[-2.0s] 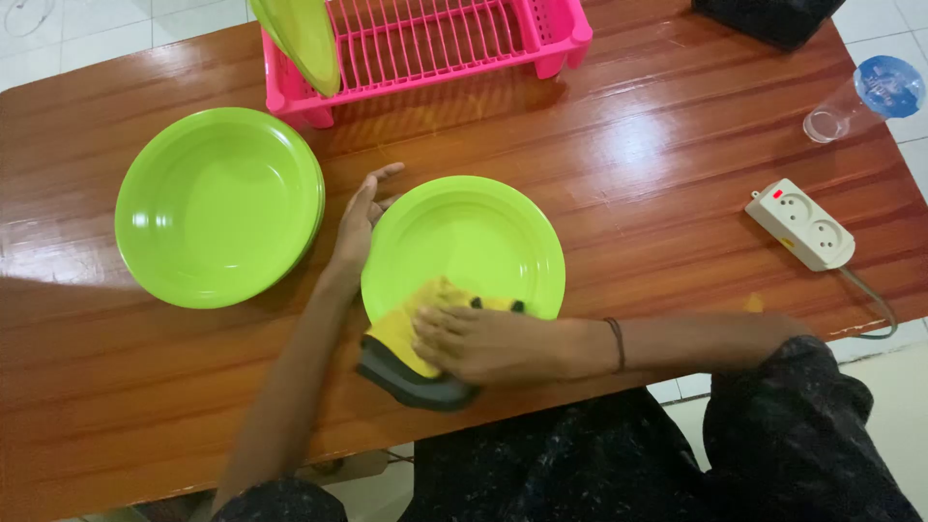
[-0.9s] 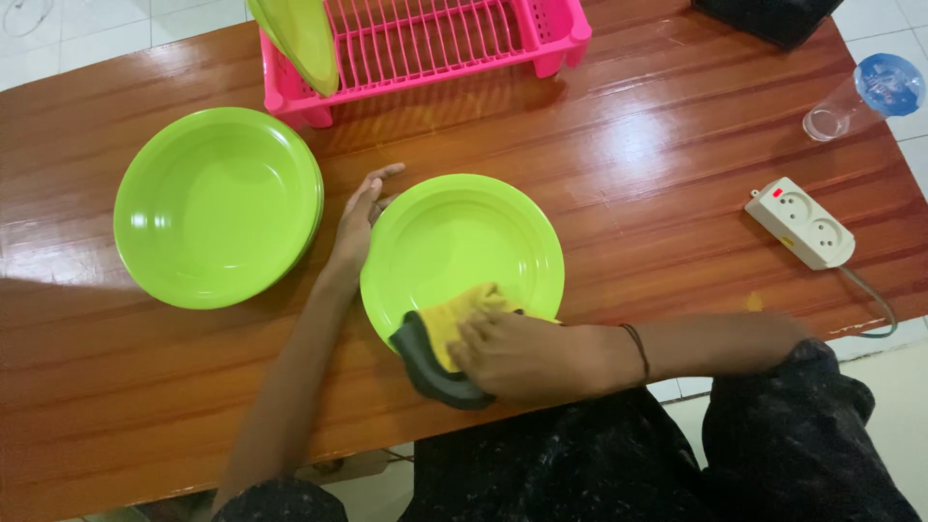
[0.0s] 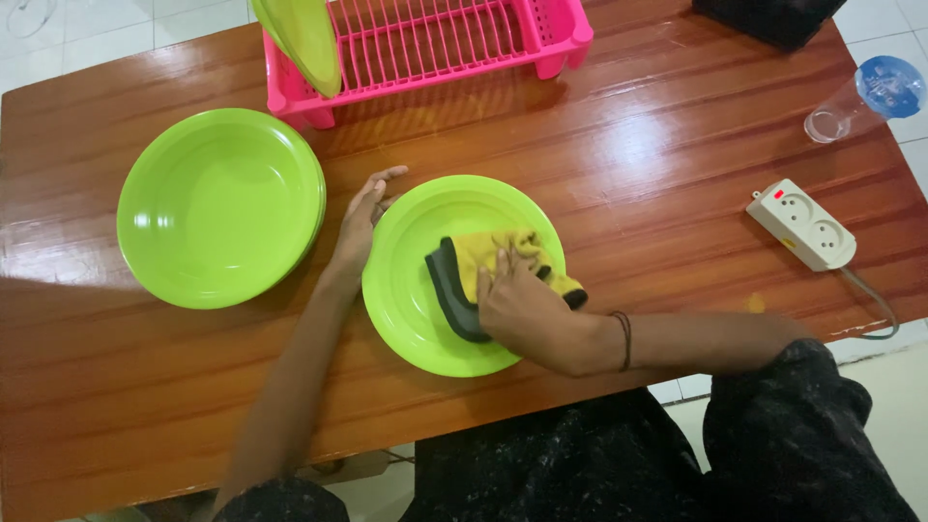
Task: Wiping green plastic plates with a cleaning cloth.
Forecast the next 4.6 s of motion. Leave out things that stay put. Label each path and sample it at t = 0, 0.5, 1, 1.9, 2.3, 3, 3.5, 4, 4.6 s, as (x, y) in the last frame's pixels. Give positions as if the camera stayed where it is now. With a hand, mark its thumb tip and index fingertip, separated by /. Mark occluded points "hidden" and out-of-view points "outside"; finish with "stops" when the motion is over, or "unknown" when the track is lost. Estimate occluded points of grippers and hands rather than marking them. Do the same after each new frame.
green plastic plate: (464, 276) (464, 275) (464, 275) (472, 275) (470, 286) (415, 219) (360, 184) (369, 154) (473, 248)
yellow and grey cleaning cloth: (490, 281) (444, 323) (425, 249) (440, 204) (447, 209) (460, 153) (461, 182) (475, 191) (524, 190)
left hand: (378, 190)/(399, 171) (379, 192)/(399, 173) (335, 179)/(387, 159) (357, 178)/(374, 150) (402, 223)/(377, 150) (338, 208)/(263, 122) (279, 188)/(166, 111) (267, 194)/(226, 136) (393, 221)/(408, 245)
right hand: (499, 310)/(481, 273) (462, 346)/(436, 327) (451, 309)/(407, 243) (436, 215)/(440, 174) (449, 198)/(457, 165) (473, 140)/(483, 140) (462, 187)/(462, 159) (457, 186)/(464, 176) (524, 198)/(520, 182)

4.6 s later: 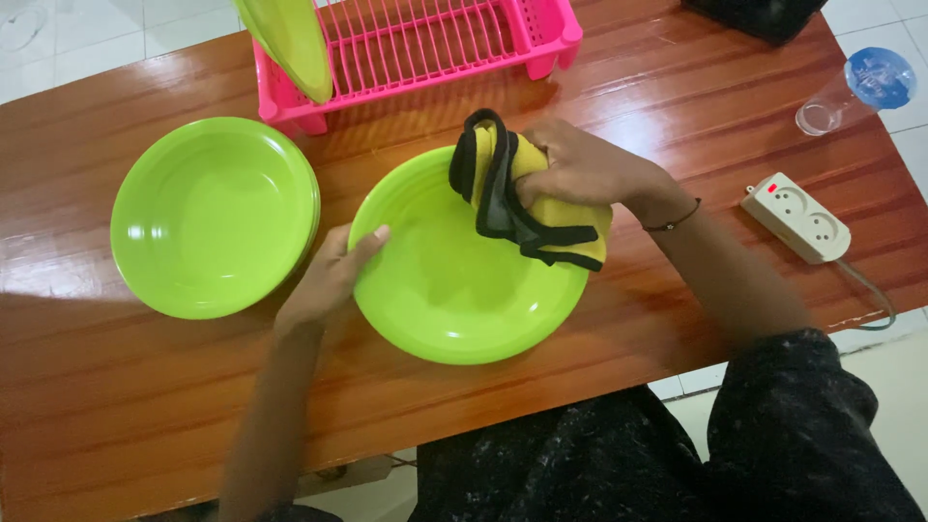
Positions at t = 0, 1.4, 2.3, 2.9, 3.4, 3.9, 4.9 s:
green plastic plate: (470, 254) (421, 136) (421, 159) (395, 125) (432, 71) (424, 71) (418, 175)
yellow and grey cleaning cloth: (519, 196) (514, 138) (514, 138) (481, 197) (537, 122) (552, 127) (532, 130)
left hand: (389, 227)/(405, 251) (321, 193)/(338, 167) (339, 207)/(332, 194) (361, 210)/(401, 185) (359, 201)/(342, 194) (390, 233)/(395, 204) (359, 146)/(352, 136)
right hand: (519, 203)/(515, 187) (513, 128)/(520, 123) (502, 135)/(504, 128) (465, 191)/(475, 184) (524, 126)/(545, 112) (534, 142)/(537, 116) (520, 146)/(528, 153)

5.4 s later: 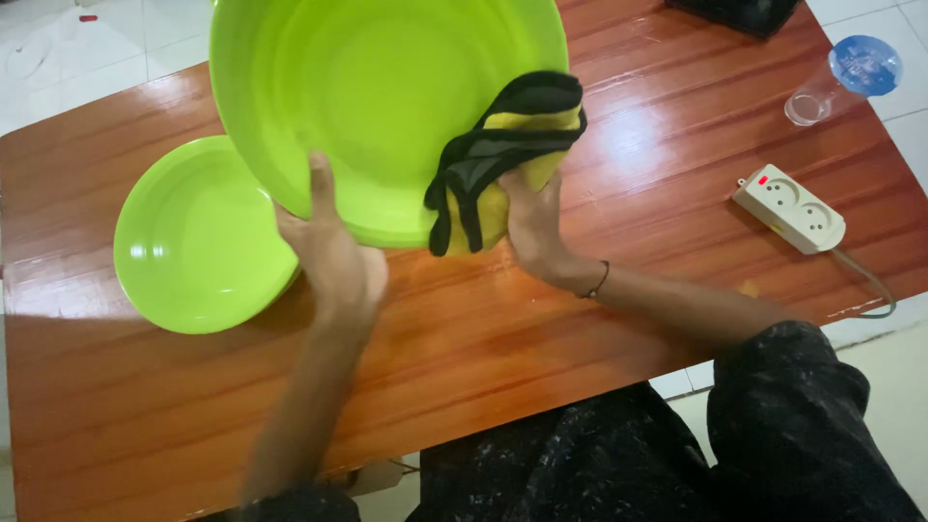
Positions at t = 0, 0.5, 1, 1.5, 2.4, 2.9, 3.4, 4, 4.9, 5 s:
green plastic plate: (389, 84) (427, 77) (429, 176) (486, 311) (386, 147) (424, 81) (417, 70) (380, 74) (441, 173) (455, 204)
yellow and grey cleaning cloth: (502, 160) (518, 163) (522, 131) (502, 243) (508, 123) (499, 191) (503, 169) (527, 108) (464, 288) (448, 249)
left hand: (316, 162)/(273, 203) (407, 195)/(393, 189) (264, 177)/(327, 144) (463, 258)/(461, 267) (290, 147)/(296, 156) (356, 174)/(350, 176) (406, 171)/(393, 160) (374, 189)/(382, 138) (352, 166)/(381, 146) (372, 183)/(391, 187)
right hand: (483, 160)/(511, 138) (506, 168)/(518, 141) (525, 140)/(503, 122) (503, 248)/(505, 244) (518, 136)/(509, 134) (505, 202)/(505, 216) (500, 163)/(494, 164) (506, 115)/(505, 126) (487, 308)/(467, 229) (468, 279)/(448, 186)

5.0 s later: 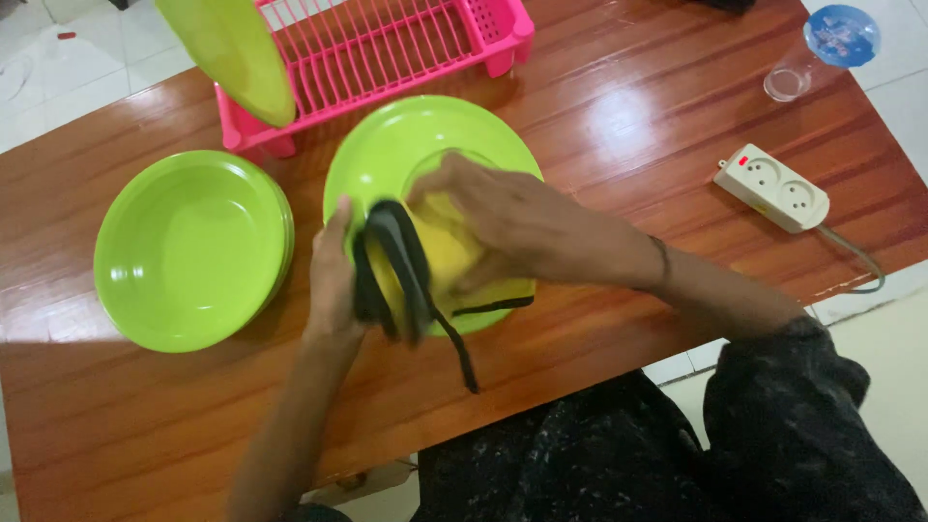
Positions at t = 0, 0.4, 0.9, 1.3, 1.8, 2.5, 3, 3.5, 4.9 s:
green plastic plate: (434, 215) (424, 229) (428, 239) (433, 247) (444, 255) (435, 256) stops
yellow and grey cleaning cloth: (422, 268) (395, 246) (399, 215) (464, 264) (403, 226) (417, 314) (429, 210) (427, 304) (376, 235)
left hand: (345, 202)/(368, 202) (346, 237)/(357, 242) (356, 228)/(364, 237) (360, 227)/(379, 230) (362, 232)/(388, 238) (337, 227)/(387, 229) (339, 226)/(379, 218) (331, 227)/(374, 218) (319, 224)/(376, 217)
right hand: (445, 297)/(417, 205) (410, 339)/(362, 246) (413, 261)/(367, 210) (464, 291)/(425, 263) (425, 268)/(371, 227) (415, 341)/(383, 331) (460, 248)/(406, 201) (437, 344)/(399, 321) (410, 272)/(350, 239)

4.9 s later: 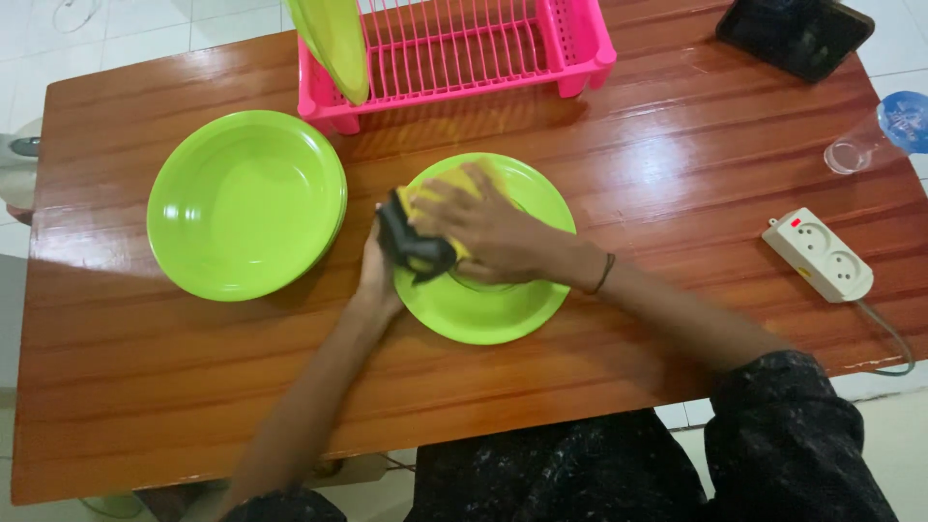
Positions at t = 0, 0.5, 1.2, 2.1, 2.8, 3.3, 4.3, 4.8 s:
yellow and grey cleaning cloth: (435, 220) (546, 286) (442, 217) (472, 304) (532, 219) (474, 293) (491, 325) (487, 206)
left hand: (384, 199)/(437, 204) (392, 199)/(439, 202) (389, 209)/(425, 207) (379, 194)/(426, 207) (379, 208)/(420, 211) (383, 195)/(433, 213) (381, 205)/(425, 226) (398, 199)/(448, 202)
right hand: (458, 262)/(412, 219) (552, 335)/(520, 278) (463, 261)/(420, 212) (473, 341)/(442, 314) (526, 260)/(519, 199) (460, 323)/(433, 294) (475, 350)/(451, 322) (487, 250)/(465, 188)

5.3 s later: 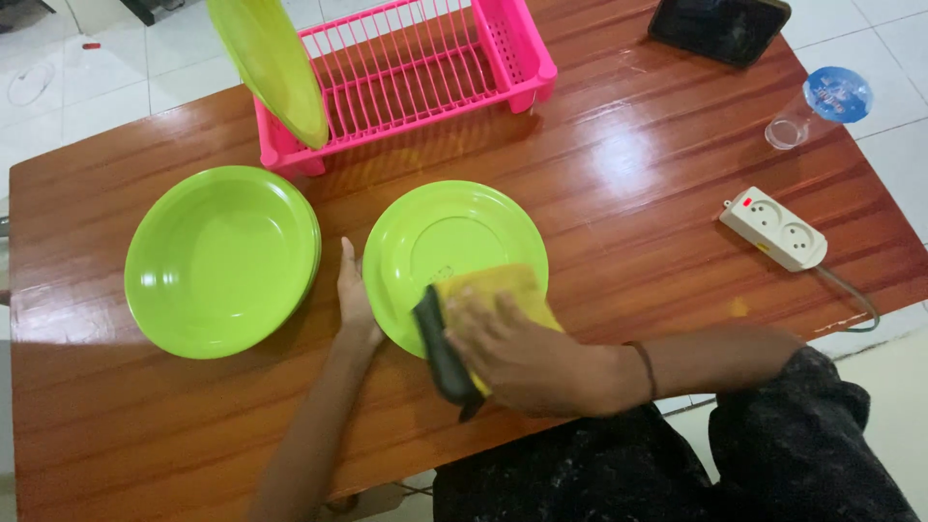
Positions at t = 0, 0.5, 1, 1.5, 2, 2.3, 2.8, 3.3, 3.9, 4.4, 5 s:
green plastic plate: (455, 273) (449, 273) (448, 270) (454, 263) (443, 252) (446, 251) (453, 252) (444, 258) (450, 259) stops
yellow and grey cleaning cloth: (480, 334) (421, 243) (511, 299) (425, 296) (464, 220) (500, 300) (411, 267) (501, 239) (470, 331) (410, 261) (518, 301)
left hand: (352, 237)/(402, 240) (349, 238)/(403, 235) (345, 234)/(395, 232) (352, 233)/(407, 237) (341, 232)/(393, 224) (345, 230)/(395, 222) (343, 228)/(399, 224) (340, 228)/(390, 221) (354, 238)/(395, 229) (350, 238)/(388, 227) (345, 237)/(386, 231)
right hand: (488, 387)/(451, 334) (444, 290)/(393, 246) (508, 345)/(489, 289) (419, 320)/(387, 302) (467, 275)/(441, 207) (498, 336)/(471, 288) (427, 322)/(381, 278) (500, 277)/(487, 225) (457, 371)/(428, 331) (426, 316)/(373, 265) (505, 345)/(492, 284)

